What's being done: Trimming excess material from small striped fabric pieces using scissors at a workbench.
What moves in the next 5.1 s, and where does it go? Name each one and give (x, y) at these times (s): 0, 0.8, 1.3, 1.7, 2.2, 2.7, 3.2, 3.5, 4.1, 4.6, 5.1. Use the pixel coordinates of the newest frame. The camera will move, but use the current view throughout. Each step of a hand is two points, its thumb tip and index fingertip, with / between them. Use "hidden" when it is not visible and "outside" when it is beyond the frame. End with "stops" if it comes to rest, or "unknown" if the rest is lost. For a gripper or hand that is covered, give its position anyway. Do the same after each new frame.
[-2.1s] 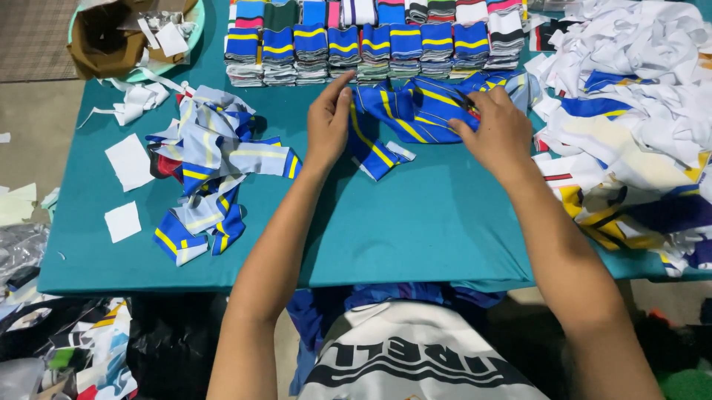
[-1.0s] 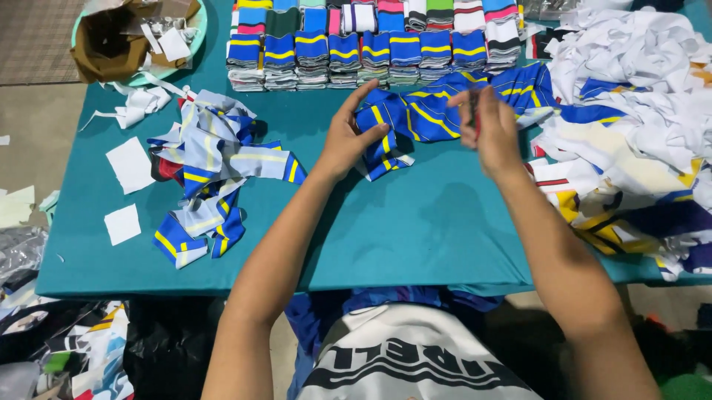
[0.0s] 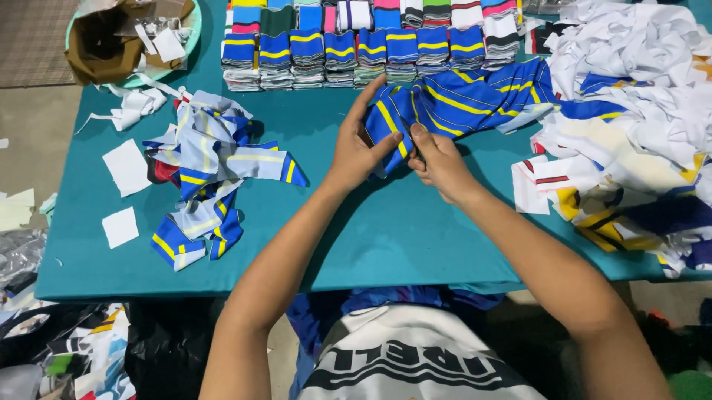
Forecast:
blue fabric with yellow stripes: (451, 108) (451, 106) (452, 106) (452, 106) (454, 105) (452, 105) (435, 108) (440, 94) (432, 128) (447, 121) (454, 121)
small red-handled scissors: (416, 140) (421, 135) (419, 142) (416, 137) (420, 134) (417, 133) (472, 115) (553, 102) (497, 93) (414, 151) (409, 150)
left hand: (401, 133)/(380, 76) (406, 141)/(382, 72) (413, 152)/(393, 77) (410, 152)/(392, 75) (412, 163)/(402, 77) (403, 160)/(395, 78) (352, 108)/(350, 76) (360, 108)/(350, 57) (342, 107)/(356, 81) (381, 124)/(372, 75) (396, 130)/(383, 80)
right hand: (413, 124)/(411, 155) (417, 121)/(417, 157) (419, 119)/(415, 153) (420, 120)/(414, 153) (422, 117)/(415, 152) (418, 121)/(416, 155) (464, 124)/(473, 103) (546, 83)/(547, 65) (487, 86)/(497, 76) (419, 129)/(406, 161) (411, 129)/(414, 160)

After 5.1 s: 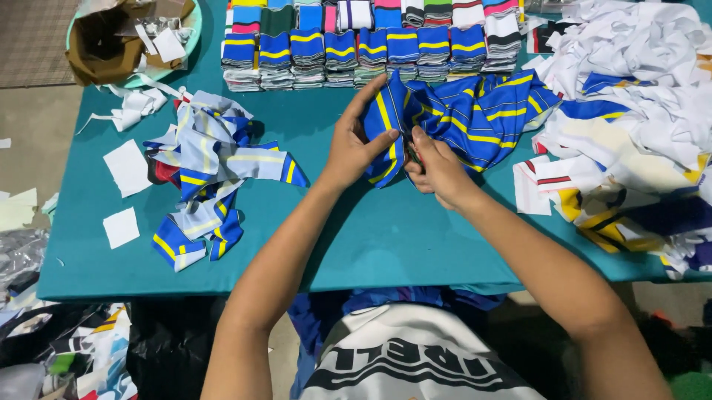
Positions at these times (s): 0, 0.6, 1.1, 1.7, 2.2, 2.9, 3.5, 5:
small red-handled scissors: (411, 149) (412, 146) (416, 142) (417, 143) (421, 144) (423, 141) (427, 140) (419, 145)
left hand: (397, 129)/(384, 79) (404, 132)/(378, 74) (413, 141)/(389, 75) (412, 141)/(389, 76) (414, 146)/(394, 78) (418, 153)/(402, 83) (423, 161)/(413, 89) (407, 127)/(402, 98)
right hand: (412, 128)/(415, 159) (415, 127)/(408, 161) (421, 122)/(412, 157) (421, 124)/(415, 160) (423, 123)/(415, 156) (425, 122)/(419, 154) (427, 110)/(413, 143) (421, 123)/(409, 159)

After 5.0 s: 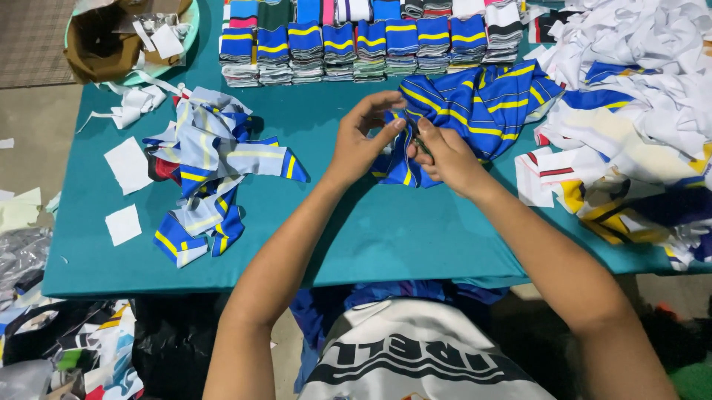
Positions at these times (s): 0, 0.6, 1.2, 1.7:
left hand: (407, 122)/(401, 92) (407, 127)/(406, 92) (408, 132)/(410, 125) (399, 128)/(404, 121)

